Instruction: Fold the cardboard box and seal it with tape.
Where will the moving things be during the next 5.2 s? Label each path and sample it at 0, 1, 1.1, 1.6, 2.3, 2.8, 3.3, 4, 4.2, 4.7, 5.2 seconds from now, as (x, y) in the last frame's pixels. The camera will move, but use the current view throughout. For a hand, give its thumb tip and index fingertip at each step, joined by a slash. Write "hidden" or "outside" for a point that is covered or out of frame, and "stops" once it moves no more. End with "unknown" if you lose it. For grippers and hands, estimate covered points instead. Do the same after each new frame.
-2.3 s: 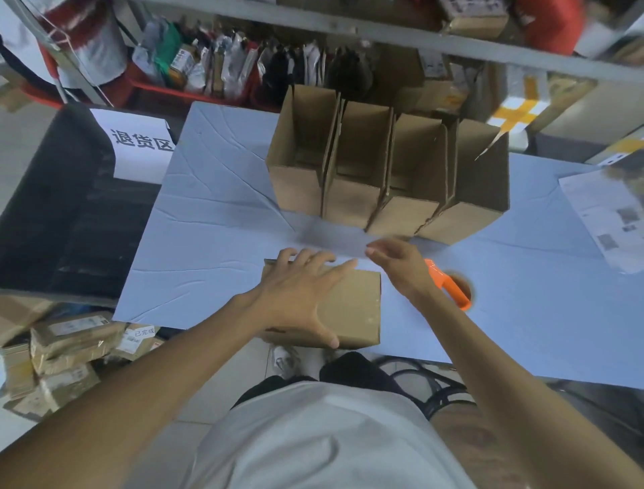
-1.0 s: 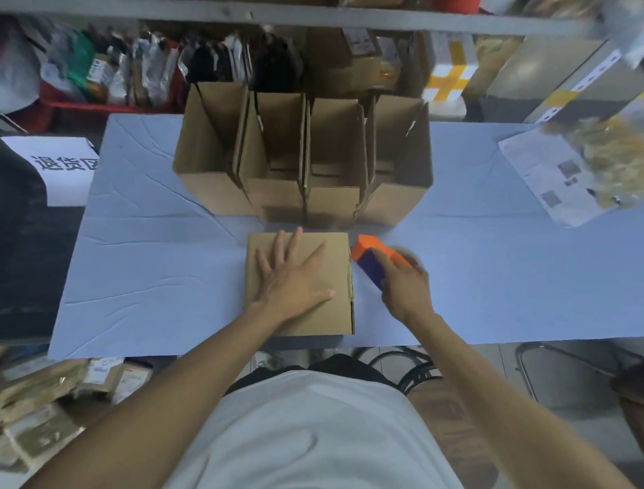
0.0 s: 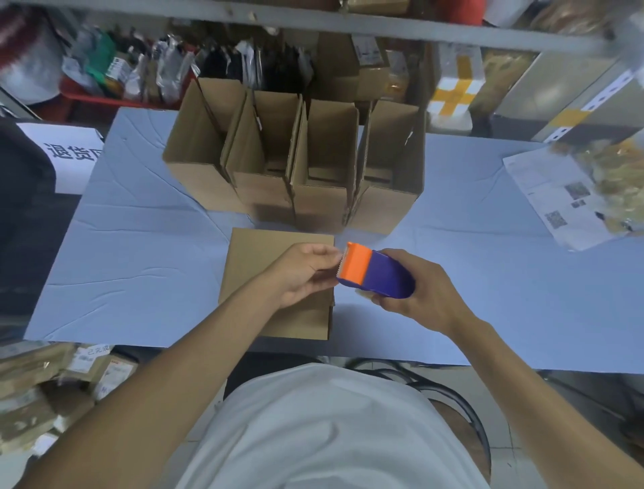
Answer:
brown cardboard box: (279, 283) (279, 283) (279, 283) (279, 283) (278, 281) (278, 282) (278, 282) (279, 283) (277, 282) (277, 283) (239, 279)
orange and blue tape dispenser: (377, 273) (389, 263) (392, 265) (382, 270) (385, 291) (388, 282) (403, 288) (366, 291) (380, 305) (381, 270) (381, 269)
left hand: (341, 256)/(347, 256) (313, 246)/(312, 253) (314, 248)/(314, 255) (305, 251)/(302, 258) (338, 272)/(323, 262) (346, 269)/(350, 273) (302, 283)/(306, 287) (313, 278)/(320, 266) (329, 288)/(333, 286) (339, 304)/(312, 275) (282, 323)/(267, 303)
right hand: (370, 300)/(375, 257) (390, 292)/(386, 253) (391, 294)/(387, 254) (385, 293)/(379, 261) (386, 301)/(384, 284) (388, 310)/(383, 269) (408, 313)/(398, 277) (377, 311)/(370, 286) (378, 317)/(383, 300) (383, 286)/(384, 270) (298, 291)/(267, 256)

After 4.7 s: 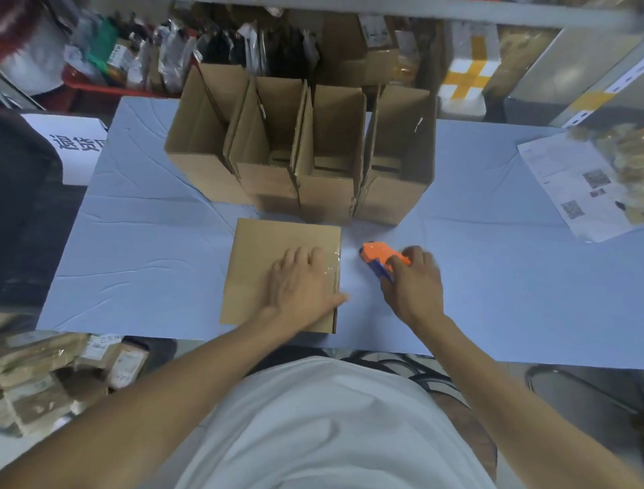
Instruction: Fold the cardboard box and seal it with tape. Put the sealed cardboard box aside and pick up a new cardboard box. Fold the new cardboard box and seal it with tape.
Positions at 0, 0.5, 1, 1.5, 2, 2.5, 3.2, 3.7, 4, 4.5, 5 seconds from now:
brown cardboard box: (283, 275) (245, 271) (223, 268) (202, 245) (157, 254) (92, 197) (115, 120) stops
brown cardboard box: (207, 134) (207, 134) (207, 134) (207, 134) (207, 134) (207, 134) (199, 117) (174, 193) (214, 255) (249, 270) (262, 295)
left hand: (345, 297)/(318, 268) (288, 317)/(272, 296) (195, 239)/(201, 244) (172, 214)/(170, 218) (40, 244)/(31, 263) outside (116, 118)/(108, 78) (147, 164)/(143, 127) (191, 220)/(174, 184) (237, 271)/(211, 223) (249, 268)/(230, 243)
right hand: (391, 279)/(392, 262) (304, 284)/(273, 248) (208, 246)/(203, 239) (191, 253)/(184, 202) (150, 259)/(152, 189) (99, 200)/(93, 157) (151, 151)/(166, 117) (202, 237)/(190, 234) (279, 241)/(284, 231) (293, 273)/(302, 247) (303, 253)/(295, 241)

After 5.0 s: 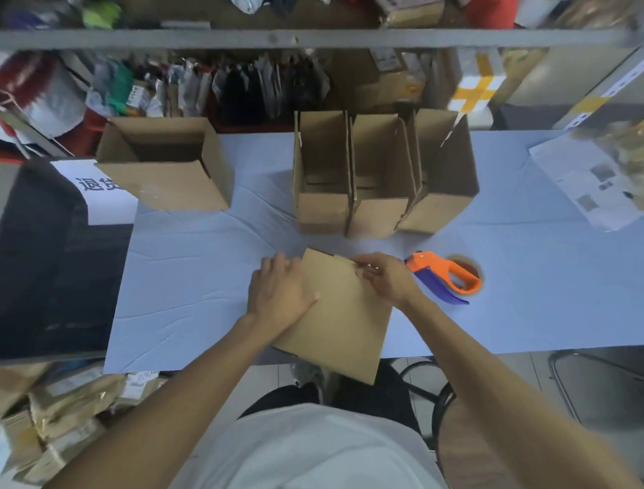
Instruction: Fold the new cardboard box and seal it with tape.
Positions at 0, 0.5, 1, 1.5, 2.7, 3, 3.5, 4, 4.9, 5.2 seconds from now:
brown cardboard box: (332, 315) (333, 319) (331, 315) (323, 314) (332, 275) (342, 292) (352, 297) stops
orange and blue tape dispenser: (445, 276) (445, 276) (445, 276) (445, 276) (439, 269) (441, 264) (446, 289) (445, 288) (450, 281) (453, 280)
left hand: (320, 290)/(295, 269) (326, 275)/(304, 251) (318, 263)/(304, 263) (314, 262)/(309, 261) (382, 301)/(379, 267) (394, 315)/(389, 284) (400, 274)/(406, 274) (419, 284)/(428, 282) (416, 275)/(424, 277) (422, 280)/(431, 278)
right hand: (364, 270)/(353, 261) (334, 272)/(336, 261) (334, 268)/(336, 263) (332, 258)/(330, 261) (439, 282)/(451, 268) (466, 283)/(450, 254) (452, 312)/(453, 280) (455, 317)/(452, 279) (455, 309)/(454, 268) (458, 308)/(458, 268)

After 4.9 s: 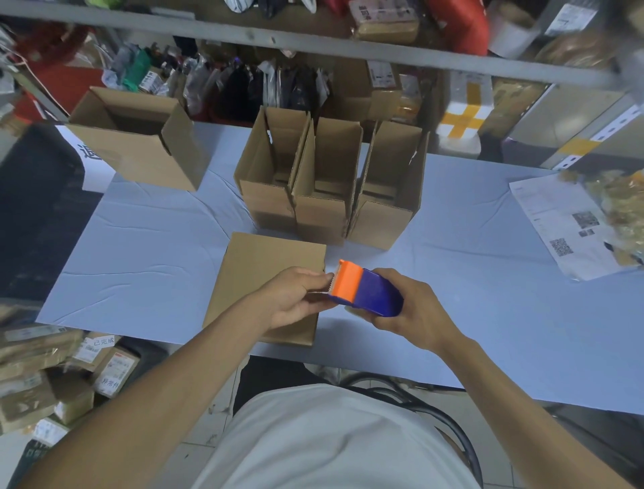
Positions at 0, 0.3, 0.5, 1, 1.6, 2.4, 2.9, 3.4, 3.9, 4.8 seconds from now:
left hand: (332, 277)/(341, 281) (337, 283)/(348, 283) (347, 290)/(353, 286) (346, 299)/(351, 294) (324, 284)/(333, 283) (302, 280)/(296, 271) (288, 261)/(284, 259) (288, 266)/(280, 265) (280, 272)/(291, 272) (325, 273)/(327, 282)
right hand: (359, 317)/(366, 275) (362, 316)/(368, 275) (361, 318)/(371, 275) (364, 326)/(369, 284) (359, 323)/(364, 283) (363, 321)/(371, 290) (367, 304)/(374, 275) (371, 302)/(374, 271) (356, 305)/(371, 288) (372, 308)/(380, 281)

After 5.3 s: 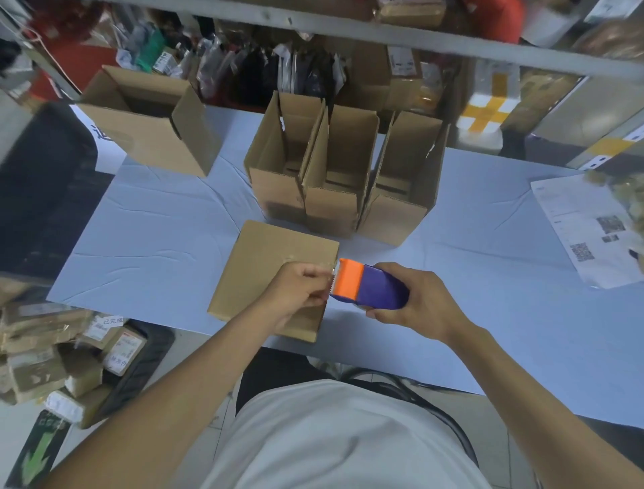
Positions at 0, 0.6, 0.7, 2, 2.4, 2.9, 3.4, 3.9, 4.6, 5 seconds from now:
orange and blue tape dispenser: (370, 285) (400, 310) (400, 308) (373, 315) (357, 340) (382, 328) (370, 323) (382, 303) (374, 310) (374, 310)
left hand: (329, 280)/(335, 280) (275, 277)/(275, 288) (278, 276)/(278, 285) (329, 289)/(333, 297) (299, 309)/(298, 314) (286, 278)/(281, 286) (291, 286)/(268, 270) (291, 286)/(271, 278) (302, 297)/(301, 263) (302, 306)/(270, 260)
right hand: (366, 315)/(369, 270) (401, 334)/(400, 302) (400, 332)/(399, 299) (371, 341)/(372, 303) (359, 369)/(357, 323) (381, 354)/(384, 317) (376, 349)/(375, 318) (370, 318)/(390, 304) (318, 301)/(325, 271) (324, 309)/(317, 263)

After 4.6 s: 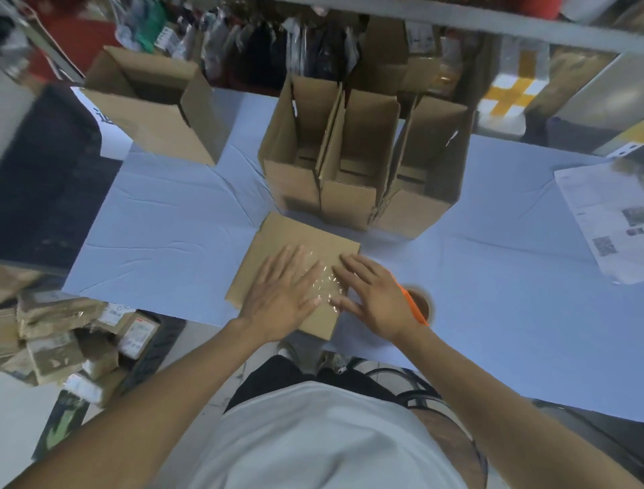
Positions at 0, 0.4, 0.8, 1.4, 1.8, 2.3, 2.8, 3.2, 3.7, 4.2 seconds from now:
brown cardboard box: (293, 276) (291, 278) (273, 276) (241, 272) (244, 248) (243, 249) (242, 250) (242, 251) (246, 246) (235, 243)
left hand: (319, 294)/(317, 259) (318, 302)/(285, 256) (267, 287)/(256, 264) (218, 242)/(221, 245) (224, 214)/(226, 213) (218, 213)/(219, 211) (217, 209)/(212, 213) (223, 215)/(214, 216) (233, 274)/(236, 199) (193, 236)/(202, 245)
right hand: (334, 298)/(342, 267) (341, 305)/(333, 258) (279, 282)/(285, 238) (238, 237)/(230, 237) (234, 219)/(250, 220) (235, 210)/(236, 213) (234, 201)/(237, 211) (233, 229)/(243, 210) (250, 205)/(252, 193) (239, 255)/(262, 241)

